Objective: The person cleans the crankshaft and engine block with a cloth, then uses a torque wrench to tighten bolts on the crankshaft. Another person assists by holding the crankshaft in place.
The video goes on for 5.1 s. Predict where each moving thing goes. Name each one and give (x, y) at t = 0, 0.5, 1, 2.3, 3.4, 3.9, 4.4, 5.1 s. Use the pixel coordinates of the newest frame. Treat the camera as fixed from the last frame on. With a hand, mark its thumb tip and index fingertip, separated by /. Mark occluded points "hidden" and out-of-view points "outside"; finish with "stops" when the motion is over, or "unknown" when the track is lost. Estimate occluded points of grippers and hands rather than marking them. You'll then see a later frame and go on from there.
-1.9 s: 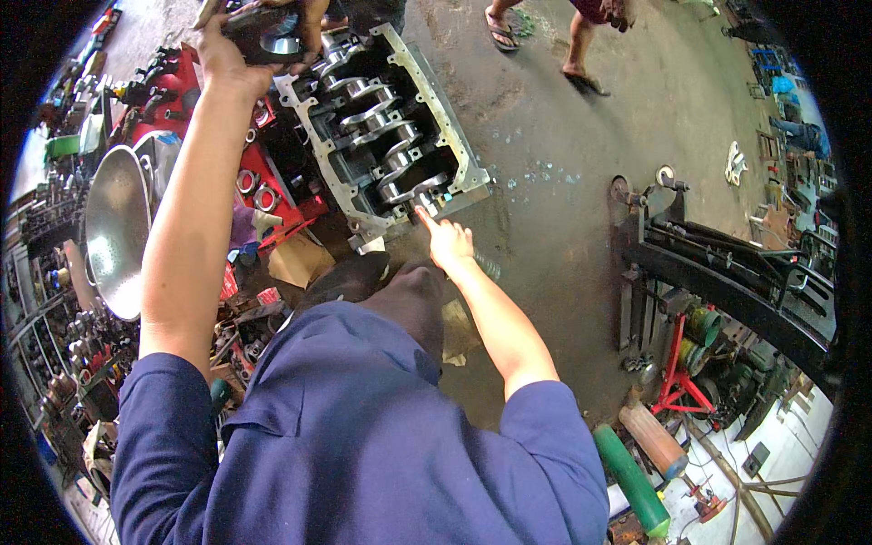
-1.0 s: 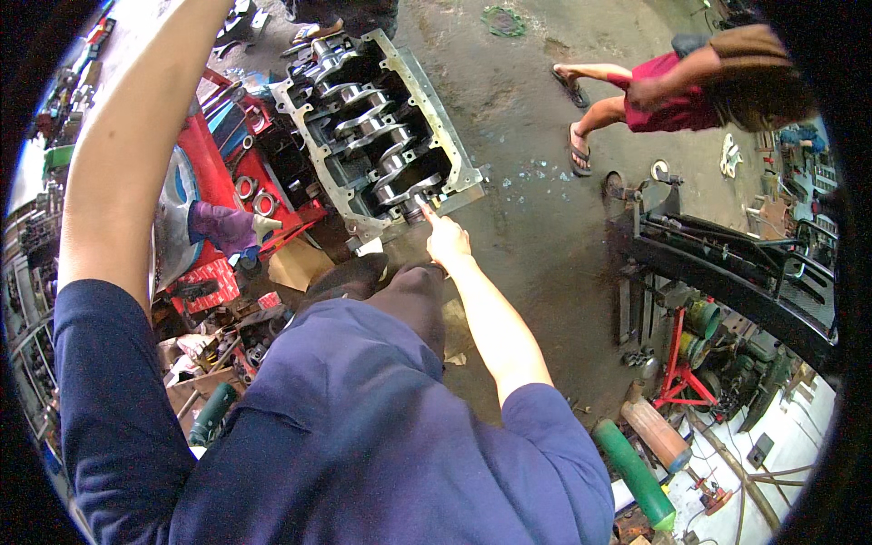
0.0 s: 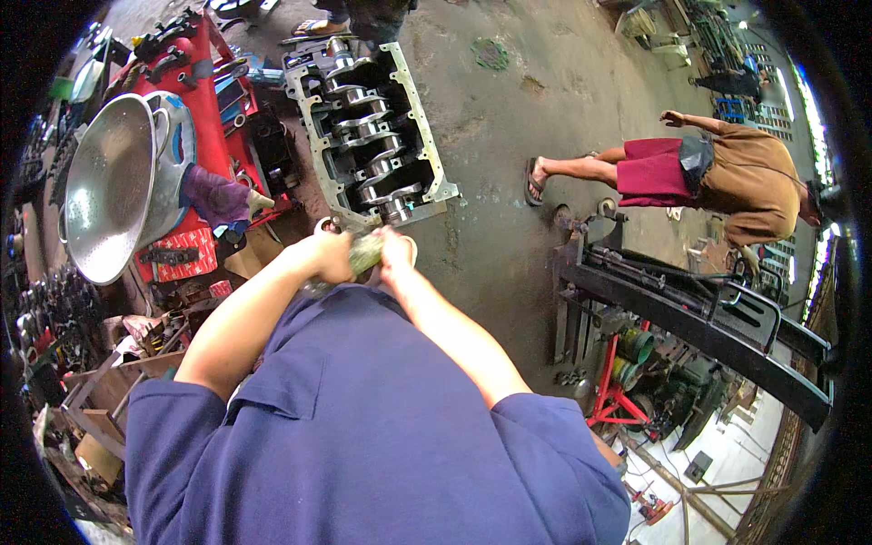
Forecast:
purple cleaning cloth: (218, 198) (218, 198) (218, 198) (197, 207) (385, 165) (381, 156) (384, 148) (398, 160)
clear plastic oil bottle: (361, 255) (300, 336) (325, 421) (141, 278) hidden hidden hidden hidden
left hand: (349, 279)/(344, 242) (311, 361)/(286, 337) (343, 411)/(327, 412) (154, 272)/(140, 276) (378, 177)/(360, 175) (372, 181)/(357, 172) (380, 187)/(360, 183) (397, 182)/(391, 181)
right hand: (382, 226)/(373, 231) (353, 285)/(330, 271) (420, 229)/(383, 204) (252, 204)/(257, 177) (463, 181)/(455, 168) (424, 72)/(428, 78) (386, 63)/(399, 72) (386, 64)/(400, 70)

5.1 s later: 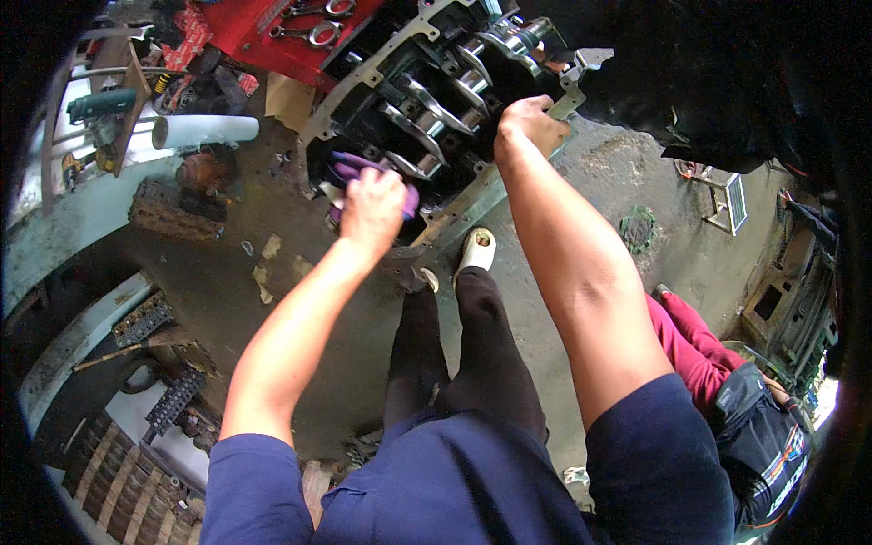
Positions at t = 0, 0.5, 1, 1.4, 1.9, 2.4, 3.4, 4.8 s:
purple cleaning cloth: (377, 188) (368, 166) (341, 178) (320, 220) (338, 248) (349, 216) (333, 226) (447, 173)
steel crankshaft: (439, 114) (439, 114) (436, 124) (423, 124) (428, 130) (435, 127) (427, 136) (428, 126)
left hand: (393, 200)/(393, 192) (377, 178)/(383, 157) (369, 187)/(348, 156) (329, 220)/(324, 202) (348, 258)/(332, 234) (367, 217)/(338, 193) (349, 240)/(323, 215) (450, 178)/(436, 175)
right hand: (550, 104)/(555, 128) (554, 104)/(556, 131) (558, 102)/(561, 132) (555, 102)/(562, 135) (544, 95)/(562, 129) (526, 109)/(559, 113) (545, 95)/(560, 118) (529, 101)/(551, 129)

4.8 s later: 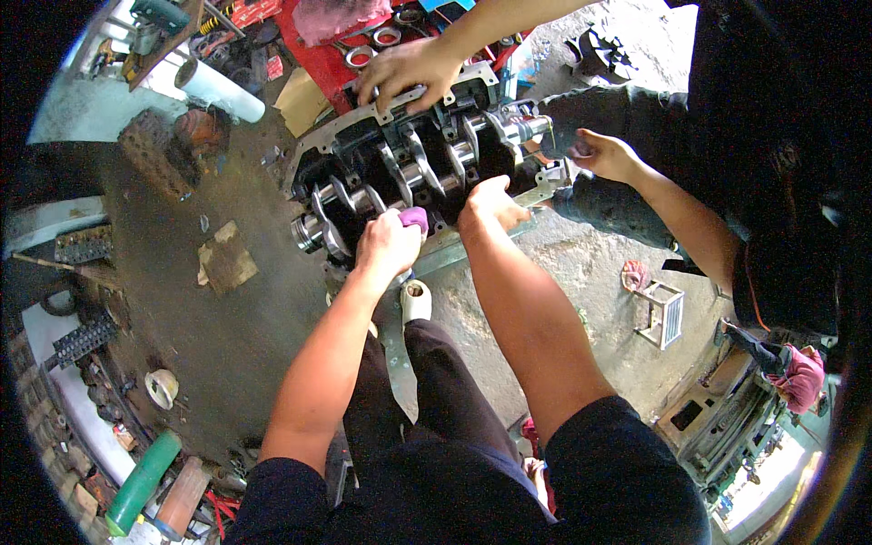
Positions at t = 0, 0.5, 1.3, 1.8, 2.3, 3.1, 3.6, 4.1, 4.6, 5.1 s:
purple cleaning cloth: (411, 222) (423, 212) (407, 209) (409, 207) (428, 205) (379, 203) (414, 229) (412, 198) (449, 145) (474, 135)
left hand: (413, 228)/(401, 221) (430, 222)/(400, 215) (412, 236)/(409, 213) (419, 222)/(412, 214) (435, 202)/(408, 208) (401, 225)/(402, 201) (421, 252)/(403, 228) (443, 233)/(434, 208) (472, 165)/(460, 148) (497, 158)/(489, 129)
right hand: (505, 183)/(515, 213) (504, 185)/(515, 213) (505, 186)/(515, 212) (507, 184)/(518, 210) (505, 184)/(517, 213) (503, 183)/(519, 212) (506, 184)/(520, 214) (509, 181)/(521, 217) (523, 186)/(520, 216) (518, 181)/(519, 209)

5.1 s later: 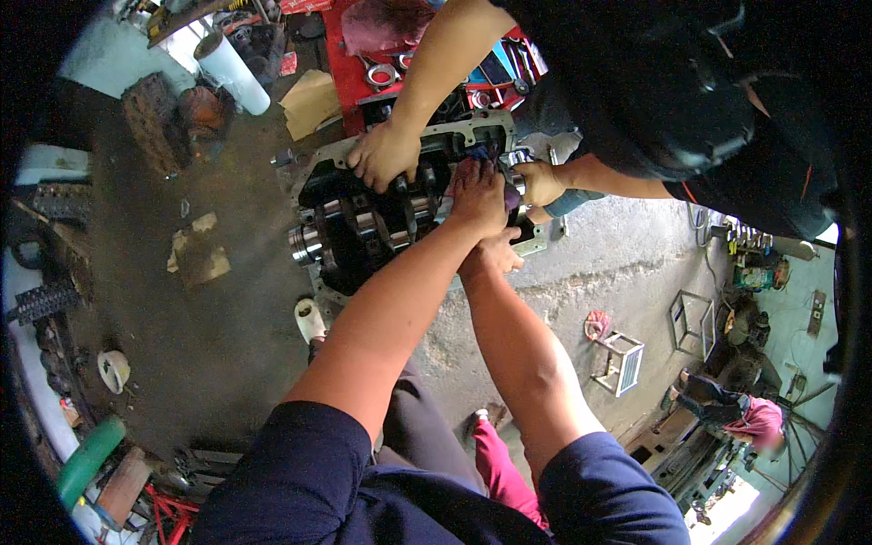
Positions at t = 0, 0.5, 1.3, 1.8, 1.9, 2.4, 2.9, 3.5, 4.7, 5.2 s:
purple cleaning cloth: (481, 177) (475, 179) (272, 442) (237, 396) (236, 381) (186, 309) (210, 245) (183, 301) (219, 309) (231, 268)
left hand: (499, 204)/(496, 174) (503, 195)/(494, 168) (278, 436)/(267, 429) (241, 393)/(235, 379) (240, 373)/(233, 360) (191, 304)/(191, 298) (210, 235)/(208, 231) (192, 289)/(185, 280) (224, 316)/(218, 311) (234, 274)/(228, 266)
right hand: (513, 228)/(508, 254) (494, 218)/(506, 243) (497, 246)/(475, 251) (456, 381)/(453, 394) (458, 372)/(454, 380) (407, 359)/(407, 359) (371, 419)/(371, 420) (358, 410)/(359, 412) (425, 357)/(424, 358) (432, 354)/(428, 356)

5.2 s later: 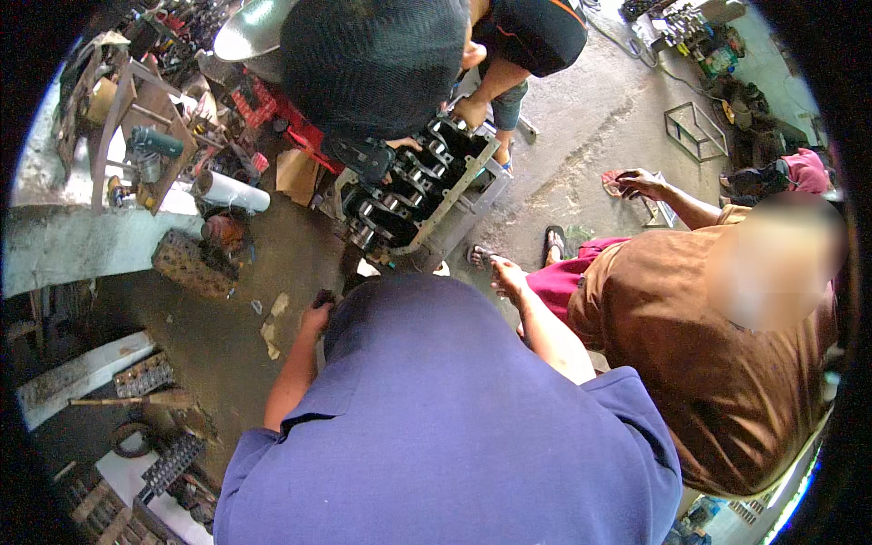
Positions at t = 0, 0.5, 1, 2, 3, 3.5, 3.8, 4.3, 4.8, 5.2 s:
purple cleaning cloth: (324, 301) (307, 292) (305, 270) (307, 271) (308, 273) (312, 272) (311, 274) (306, 275) (306, 304) (300, 325)
left hand: (329, 302)/(321, 303) (309, 289)/(304, 289) (307, 267)/(303, 265) (308, 271)/(301, 267) (306, 275)/(302, 269) (311, 274)/(305, 270) (310, 277)/(304, 273) (305, 276)/(300, 272) (308, 309)/(303, 303) (299, 334)/(293, 323)
right hand: (491, 261)/(490, 267) (459, 269)/(460, 275) (441, 307)/(440, 320) (406, 284)/(411, 299) (427, 315)/(439, 326) (430, 309)/(443, 320) (431, 309)/(443, 318) (437, 314)/(447, 324) (420, 354)/(428, 354) (420, 386)/(421, 381)

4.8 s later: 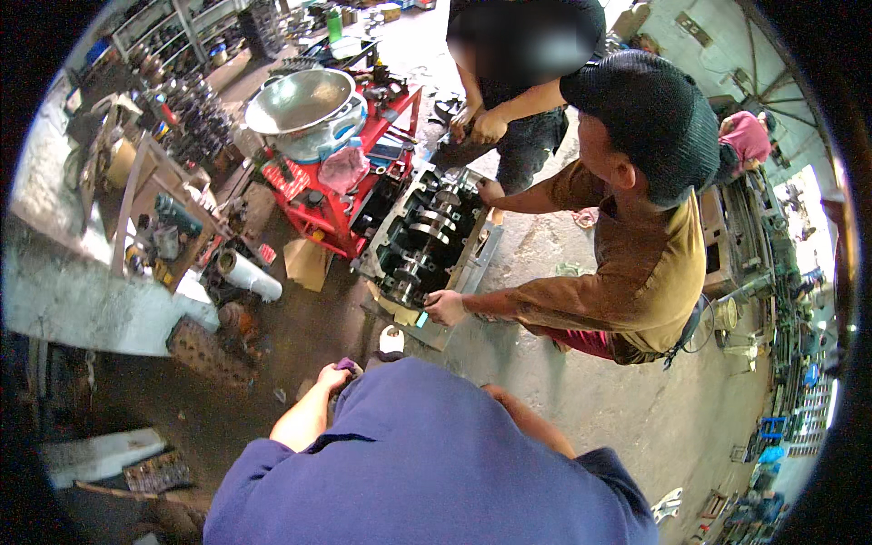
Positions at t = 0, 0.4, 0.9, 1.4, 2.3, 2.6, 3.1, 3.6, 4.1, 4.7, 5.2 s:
purple cleaning cloth: (346, 369) (345, 390) (329, 365) (292, 335) (242, 219) (260, 235) (223, 219) (262, 241) (316, 195) (333, 163) (332, 168)
left hand: (350, 373)/(342, 370) (346, 397)/(335, 390) (333, 371)/(318, 367) (295, 332)/(284, 334) (249, 220)/(239, 220) (265, 239)/(256, 234) (224, 226)/(220, 216) (263, 250)/(260, 238) (313, 214)/(321, 193) (340, 197)/(333, 174) (331, 216)/(325, 199)
right hand: (465, 396)/(470, 398) (470, 428)/(469, 425) (469, 415)/(463, 408) (452, 385)/(454, 383) (408, 378)/(410, 388) (406, 382)/(410, 391) (408, 382)/(418, 391) (390, 369)/(392, 382) (388, 370)/(390, 384) (424, 388)/(422, 395) (431, 379)/(427, 384)

